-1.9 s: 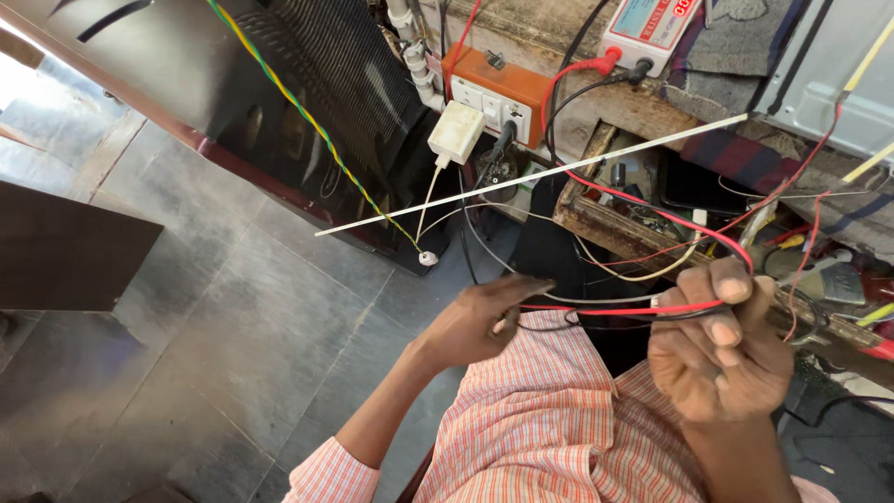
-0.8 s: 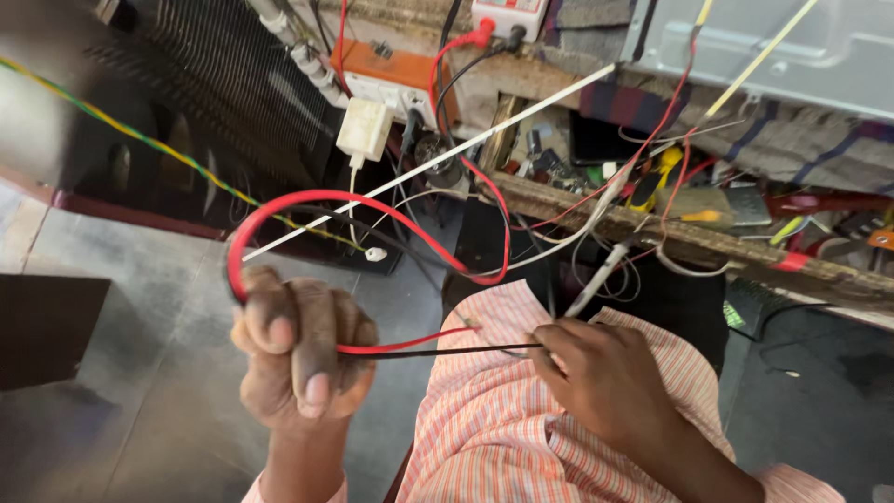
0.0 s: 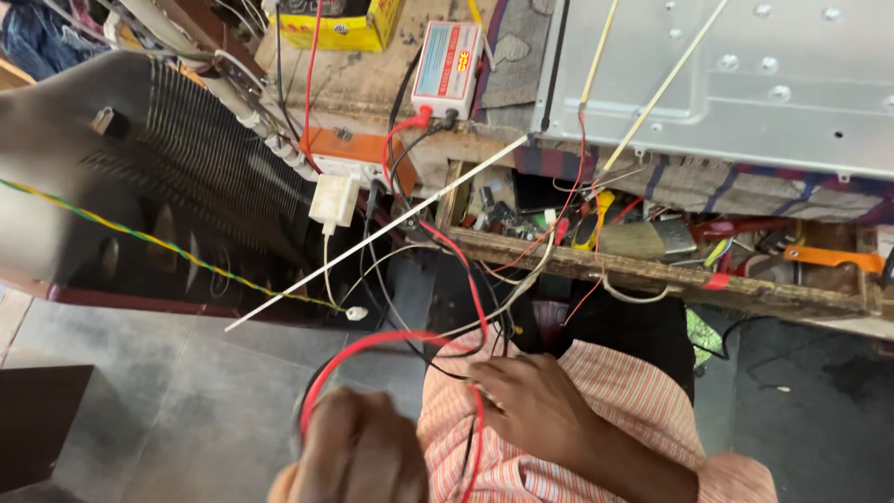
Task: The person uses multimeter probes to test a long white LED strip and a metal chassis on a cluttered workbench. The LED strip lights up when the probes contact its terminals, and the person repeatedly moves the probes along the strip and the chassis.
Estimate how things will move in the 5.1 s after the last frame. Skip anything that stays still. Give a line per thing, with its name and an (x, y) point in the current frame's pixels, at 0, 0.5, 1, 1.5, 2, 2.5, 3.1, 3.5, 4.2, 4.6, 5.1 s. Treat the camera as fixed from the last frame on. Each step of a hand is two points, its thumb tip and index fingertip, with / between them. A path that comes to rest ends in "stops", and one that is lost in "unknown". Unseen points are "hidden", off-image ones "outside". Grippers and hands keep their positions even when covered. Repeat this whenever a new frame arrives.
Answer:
red-tipped test probe with red lead: (478, 426) (620, 401) (456, 386) (511, 266) (493, 229) (476, 242) (458, 250) (433, 254) (457, 267) (454, 275) (452, 272)
black-tipped test probe with black lead: (580, 345) (606, 357) (530, 376) (628, 374) (659, 341) (666, 321) (641, 348) (596, 340) (551, 297) (573, 274) (581, 314)
long LED strip with thin wires: (602, 46) (602, 46) (602, 46) (602, 46) (556, 54) (512, 61) (502, 61) (492, 61) (493, 43) (490, 39) (486, 39)
left hand: (322, 434)/(333, 442) (436, 402)/(422, 381) (483, 356)/(487, 352) (530, 257)/(523, 241) (533, 216)/(512, 191) (498, 209)/(486, 199) (477, 218)/(461, 213) (462, 227)/(443, 216) (502, 257)/(472, 234) (485, 248)/(454, 235) (483, 244)/(449, 235)
right hand: (480, 399)/(471, 374) (614, 425)/(653, 416) (537, 416)/(568, 418) (606, 380)/(642, 384) (613, 347)/(631, 325) (604, 321)/(638, 307) (616, 346)/(631, 316) (554, 338)/(571, 308) (537, 282)/(520, 261) (545, 259)/(544, 237) (557, 295)/(558, 264)

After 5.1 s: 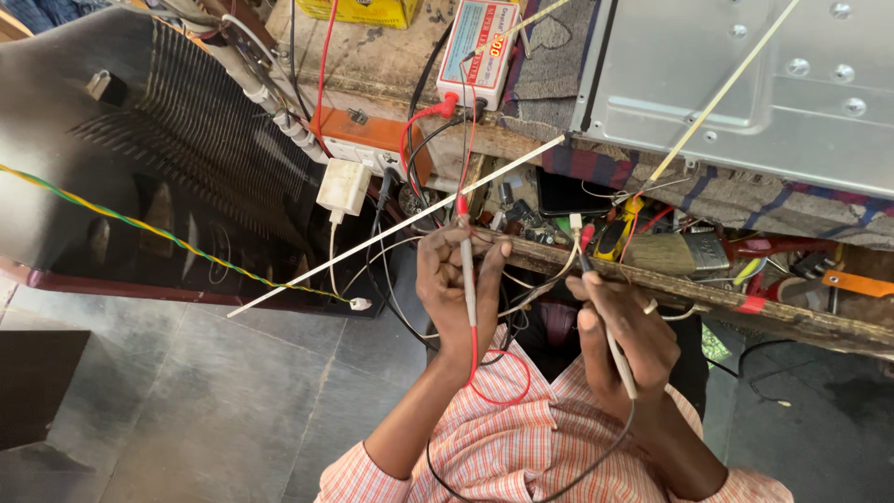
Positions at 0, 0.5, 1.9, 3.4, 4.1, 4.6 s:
red-tipped test probe with red lead: (468, 274) (469, 280) (427, 347) (440, 312) (444, 310) (474, 332)
black-tipped test probe with black lead: (609, 333) (579, 340) (564, 341) stops
long LED strip with thin wires: (535, 18) (530, 21) (514, 28) (520, 23) (513, 28) (501, 32)
left hand: (503, 246)/(468, 233) (499, 247)/(466, 239) (443, 323)/(437, 297) (474, 299)/(487, 268) (475, 281)/(480, 254) (509, 314)/(496, 273)
right hand: (583, 308)/(588, 276) (560, 312)/(564, 290) (551, 319)/(550, 290) stops

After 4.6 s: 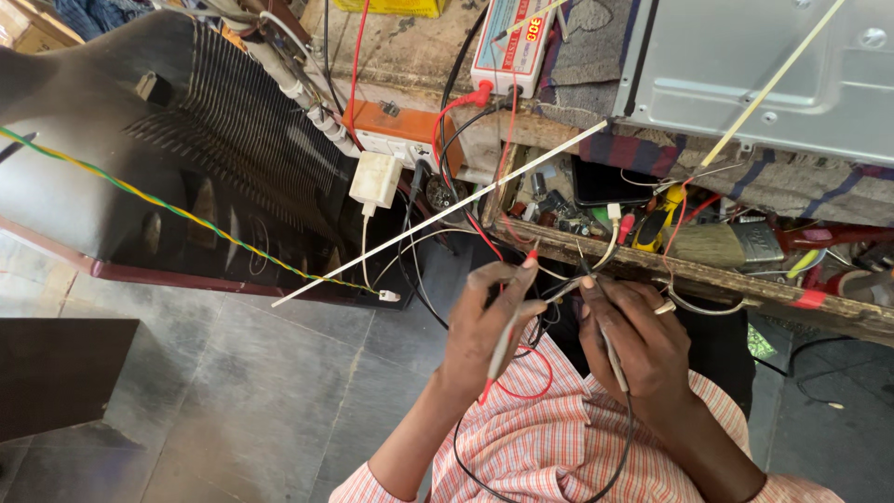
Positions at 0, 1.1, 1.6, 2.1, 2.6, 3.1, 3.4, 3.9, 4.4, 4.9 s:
red-tipped test probe with red lead: (508, 324) (536, 313) (536, 310) (537, 297) (476, 288) (470, 282) (476, 284) stops
long LED strip with thin wires: (539, 14) (523, 22) (512, 18) (532, 7) (541, 10) (537, 12) (532, 17) (528, 19) outside outside
left hand: (545, 306)/(532, 265) (562, 296)/(548, 256) (561, 294)/(546, 254) (552, 277)/(544, 236) (511, 272)/(502, 243) (504, 263)/(498, 236) (513, 272)/(500, 239) stops

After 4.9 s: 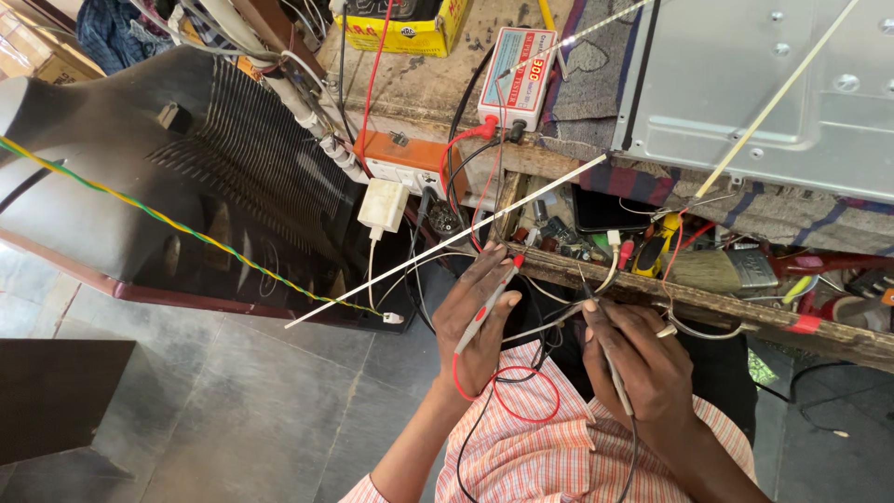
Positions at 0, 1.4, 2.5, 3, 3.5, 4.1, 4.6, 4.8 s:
left hand: (521, 293)/(510, 262) (513, 286)/(510, 263) (513, 278)/(512, 261) stops

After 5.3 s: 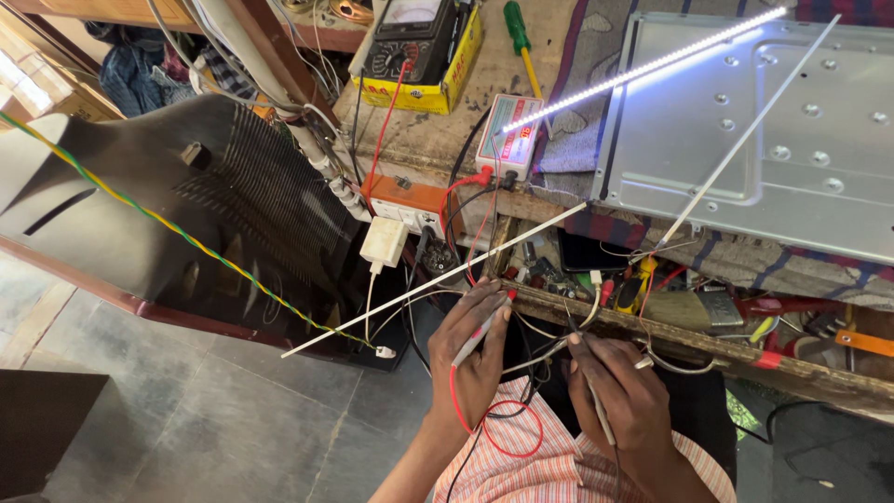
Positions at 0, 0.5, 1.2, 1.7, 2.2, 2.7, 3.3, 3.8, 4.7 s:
red-tipped test probe with red lead: (479, 331) (478, 333) (479, 332) (478, 333) (478, 334) (478, 335) (477, 335) (476, 337) (467, 403)
black-tipped test probe with black lead: (592, 387) (593, 389) (592, 387) (589, 389) (590, 388) (590, 388) (589, 389) (590, 391) (727, 380)
left hand: (503, 310)/(504, 294) (503, 310)/(504, 294) (503, 309)/(504, 294) (502, 312)/(503, 296) (502, 312)/(503, 295) (504, 312)/(503, 296) (503, 313)/(504, 296) (502, 313)/(503, 297) (489, 383)/(481, 352)
right hand: (577, 364)/(575, 338) (577, 366)/(574, 335) (576, 364)/(574, 335) (573, 369)/(573, 338) (574, 370)/(572, 338) (575, 368)/(574, 337) (573, 370)/(572, 340) (573, 368)/(573, 338) (679, 347)/(718, 309)

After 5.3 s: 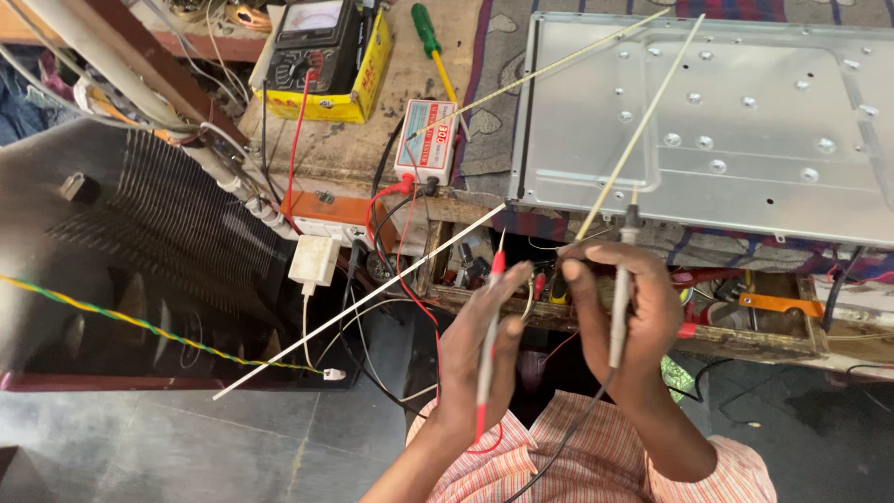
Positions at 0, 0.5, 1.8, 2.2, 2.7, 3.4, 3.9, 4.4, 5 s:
red-tipped test probe with red lead: (489, 340) (498, 346) (447, 378) (428, 374) (450, 357) (452, 334) (463, 333) (456, 336) (459, 364)
black-tipped test probe with black lead: (623, 291) (705, 315) (588, 362) (607, 342) (615, 348) (606, 365) (609, 436) (543, 372) (536, 356)
long LED strip with red wire: (641, 127) (672, 136) (675, 180) (721, 223) (739, 177) (733, 195) (743, 185) stops
left hand: (521, 317)/(511, 274) (539, 325)/(529, 293) (482, 363)/(468, 330) (464, 352)/(441, 319) (471, 326)/(460, 305) (472, 303)/(464, 286) (478, 299)/(473, 293) (481, 303)/(473, 292) (486, 341)/(478, 302)
right hand: (571, 267)/(594, 256) (645, 280)/(683, 278) (551, 331)/(571, 310) (567, 317)/(580, 303) (572, 326)/(588, 311) (572, 331)/(580, 315) (587, 429)/(583, 397) (516, 351)/(521, 318) (520, 335)/(510, 298)

